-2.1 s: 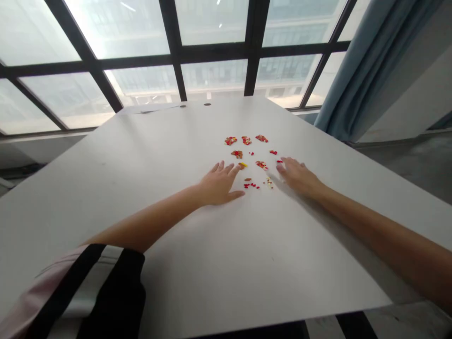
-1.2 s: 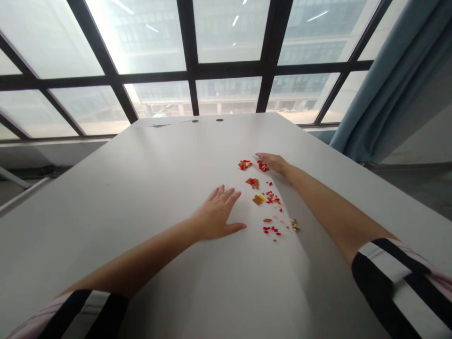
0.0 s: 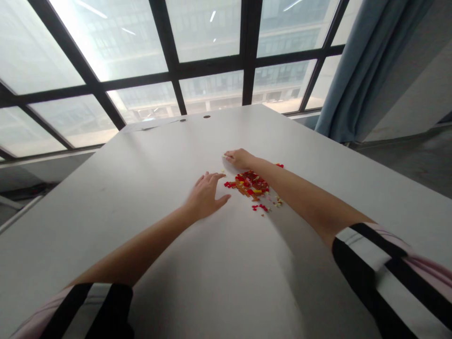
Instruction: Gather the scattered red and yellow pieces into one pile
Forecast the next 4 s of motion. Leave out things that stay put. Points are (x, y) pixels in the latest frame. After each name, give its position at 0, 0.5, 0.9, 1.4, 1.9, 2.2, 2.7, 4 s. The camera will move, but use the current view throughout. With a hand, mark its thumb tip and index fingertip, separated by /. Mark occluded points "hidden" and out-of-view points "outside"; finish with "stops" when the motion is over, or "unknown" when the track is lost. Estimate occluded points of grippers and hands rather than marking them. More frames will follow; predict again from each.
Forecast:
small red and yellow pieces: (251, 185) (250, 185) (250, 186) (250, 195) (247, 196) (248, 196) (240, 195) (168, 217)
left hand: (227, 195)/(222, 177) (221, 197)/(215, 179) (240, 208)/(225, 179) (248, 221)/(232, 180) (233, 210)/(218, 176) (236, 190)/(221, 165) (227, 180)/(235, 170) (187, 235)/(171, 192)

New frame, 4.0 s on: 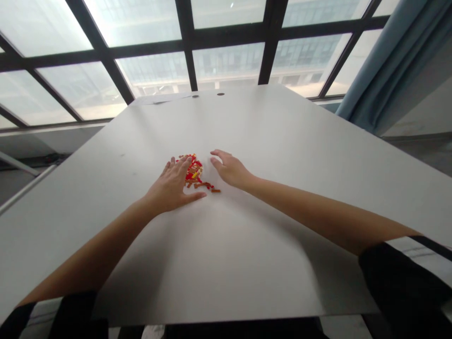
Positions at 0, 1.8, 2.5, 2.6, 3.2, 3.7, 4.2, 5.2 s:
small red and yellow pieces: (194, 172) (194, 177) (183, 174) (187, 176) (190, 176) (187, 175) stops
left hand: (206, 194)/(190, 158) (210, 191)/(194, 161) (180, 170)/(179, 162) (179, 170)/(176, 161) (174, 165)/(170, 159) (177, 166)/(180, 163) (181, 163)/(184, 160) (178, 163)/(182, 158)
right hand: (210, 157)/(208, 154) (187, 156)/(186, 166) (182, 160)/(186, 153) (185, 152)/(183, 151) (181, 157)/(182, 167) (184, 186)/(185, 165) (185, 162)/(191, 152) (185, 151)/(183, 157)

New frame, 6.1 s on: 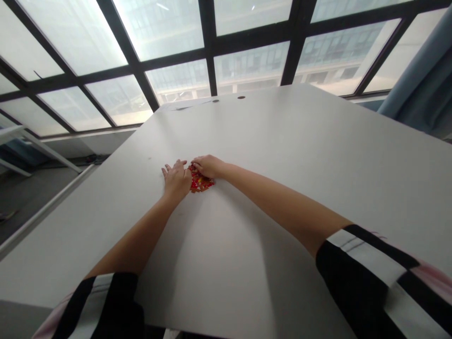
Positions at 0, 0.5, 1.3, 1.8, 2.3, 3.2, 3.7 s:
left hand: (185, 171)/(186, 163) (188, 173)/(188, 166) (190, 170)/(195, 163) (192, 170)/(198, 164) (187, 165)/(193, 164) (192, 166)/(198, 162) (195, 168)/(197, 159)

